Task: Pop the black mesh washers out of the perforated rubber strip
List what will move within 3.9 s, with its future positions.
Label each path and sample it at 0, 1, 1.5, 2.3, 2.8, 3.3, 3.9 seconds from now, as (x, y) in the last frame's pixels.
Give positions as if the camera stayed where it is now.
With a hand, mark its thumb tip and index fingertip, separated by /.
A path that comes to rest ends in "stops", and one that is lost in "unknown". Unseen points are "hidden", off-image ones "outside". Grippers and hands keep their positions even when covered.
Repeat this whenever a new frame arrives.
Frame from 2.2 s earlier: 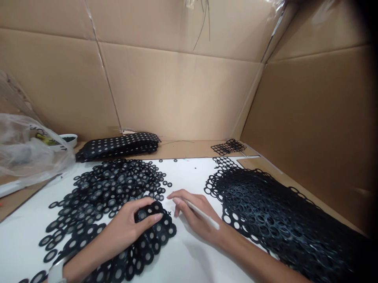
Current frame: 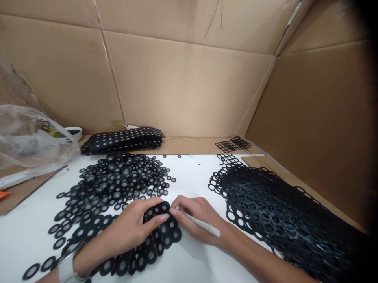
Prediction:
black perforated rubber washer strip: (146, 245) (145, 246) (149, 244) (150, 240) (154, 240) (161, 231) (165, 226)
white pen-shaped craft knife: (197, 222) (198, 222) (200, 222) (200, 211) (199, 210) (210, 196) (207, 194)
left hand: (168, 213)/(166, 206) (168, 212)/(167, 204) (168, 210)/(168, 203) (159, 199)/(166, 201) (162, 205)/(168, 204) (158, 200)/(159, 203) (159, 203)/(158, 210)
right hand: (170, 215)/(174, 213) (170, 214)/(173, 211) (171, 214)/(176, 214) (169, 209)/(176, 212) (171, 208)/(174, 205) (183, 189)/(184, 193) (184, 187)/(188, 188)

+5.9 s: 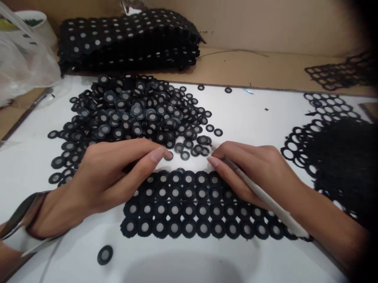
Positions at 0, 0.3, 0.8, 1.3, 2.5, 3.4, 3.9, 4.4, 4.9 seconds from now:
black perforated rubber washer strip: (204, 206) (205, 206) (207, 207) (208, 207) (206, 187) (209, 190) (208, 194) (203, 195) (203, 196)
white pen-shaped craft knife: (259, 193) (258, 190) (261, 193) (260, 191) (216, 227) (237, 217) (248, 217) (251, 207) (250, 208)
left hand: (157, 153)/(166, 159) (160, 152)/(167, 150) (132, 190)/(153, 164) unknown
right hand: (214, 158)/(217, 166) (215, 158)/(216, 166) (215, 158)/(216, 166) (216, 159)/(216, 167) (189, 213)/(193, 218) (189, 213)/(206, 209) (194, 214)/(207, 207) (201, 199)/(211, 198) (200, 202)/(209, 200)

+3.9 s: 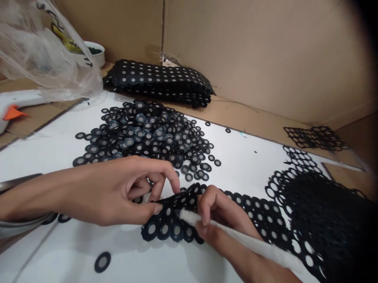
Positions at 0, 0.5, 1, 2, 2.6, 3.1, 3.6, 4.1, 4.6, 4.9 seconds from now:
black perforated rubber washer strip: (210, 214) (208, 213) (208, 214) (212, 216) (211, 218) (208, 216) (200, 204) (200, 202) (197, 198) (197, 197)
white pen-shaped craft knife: (239, 238) (242, 229) (241, 230) (255, 221) (248, 234) (250, 233) (251, 228) (234, 228) (238, 216) (258, 212)
left hand: (165, 213)/(174, 194) (171, 205)/(177, 191) (170, 205)/(178, 190) (172, 197)/(176, 182) (174, 200)/(178, 186) (170, 202)/(174, 182) (160, 184)/(166, 170) (161, 180)/(164, 165) (157, 164)/(160, 151) (161, 165)/(157, 149)
right hand: (196, 230)/(206, 226) (204, 217)/(211, 219) (203, 219)/(208, 220) (213, 208)/(212, 218) (205, 218)/(203, 235) (207, 217)/(203, 233) (213, 216)/(213, 220) (199, 218)/(193, 220) (222, 207)/(205, 219) (252, 195)/(248, 222)

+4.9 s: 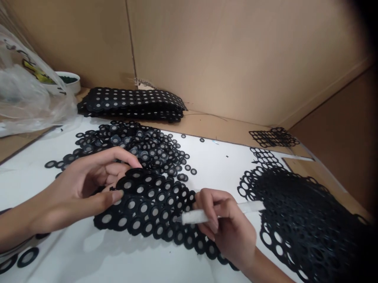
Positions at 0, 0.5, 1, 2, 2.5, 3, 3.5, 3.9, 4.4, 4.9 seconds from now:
black perforated rubber washer strip: (169, 209) (168, 211) (168, 215) (166, 222) (165, 238) (164, 240) (163, 237) (164, 238) (162, 238) (163, 235)
white pen-shaped craft knife: (220, 212) (208, 221) (206, 227) (203, 226) (205, 255) (213, 242) (210, 248) (217, 243) (217, 248) (209, 249)
right hand: (211, 198)/(216, 224) (192, 215)/(195, 236) (183, 219)/(186, 240) (184, 210)/(184, 229) (188, 248)/(175, 273) (197, 233)/(186, 260) (192, 241)/(185, 262) (200, 236)/(196, 259) (197, 239)/(193, 268) (191, 241)/(183, 267)

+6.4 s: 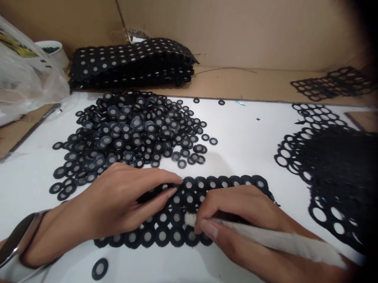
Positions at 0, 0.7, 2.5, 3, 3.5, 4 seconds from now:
white pen-shaped craft knife: (260, 236) (260, 234) (247, 236) (226, 228) (222, 228) hidden
right hand: (204, 225)/(203, 238) (205, 218)/(204, 233) (198, 230)/(203, 248) (205, 225)/(205, 242) (203, 226)/(206, 239) unknown

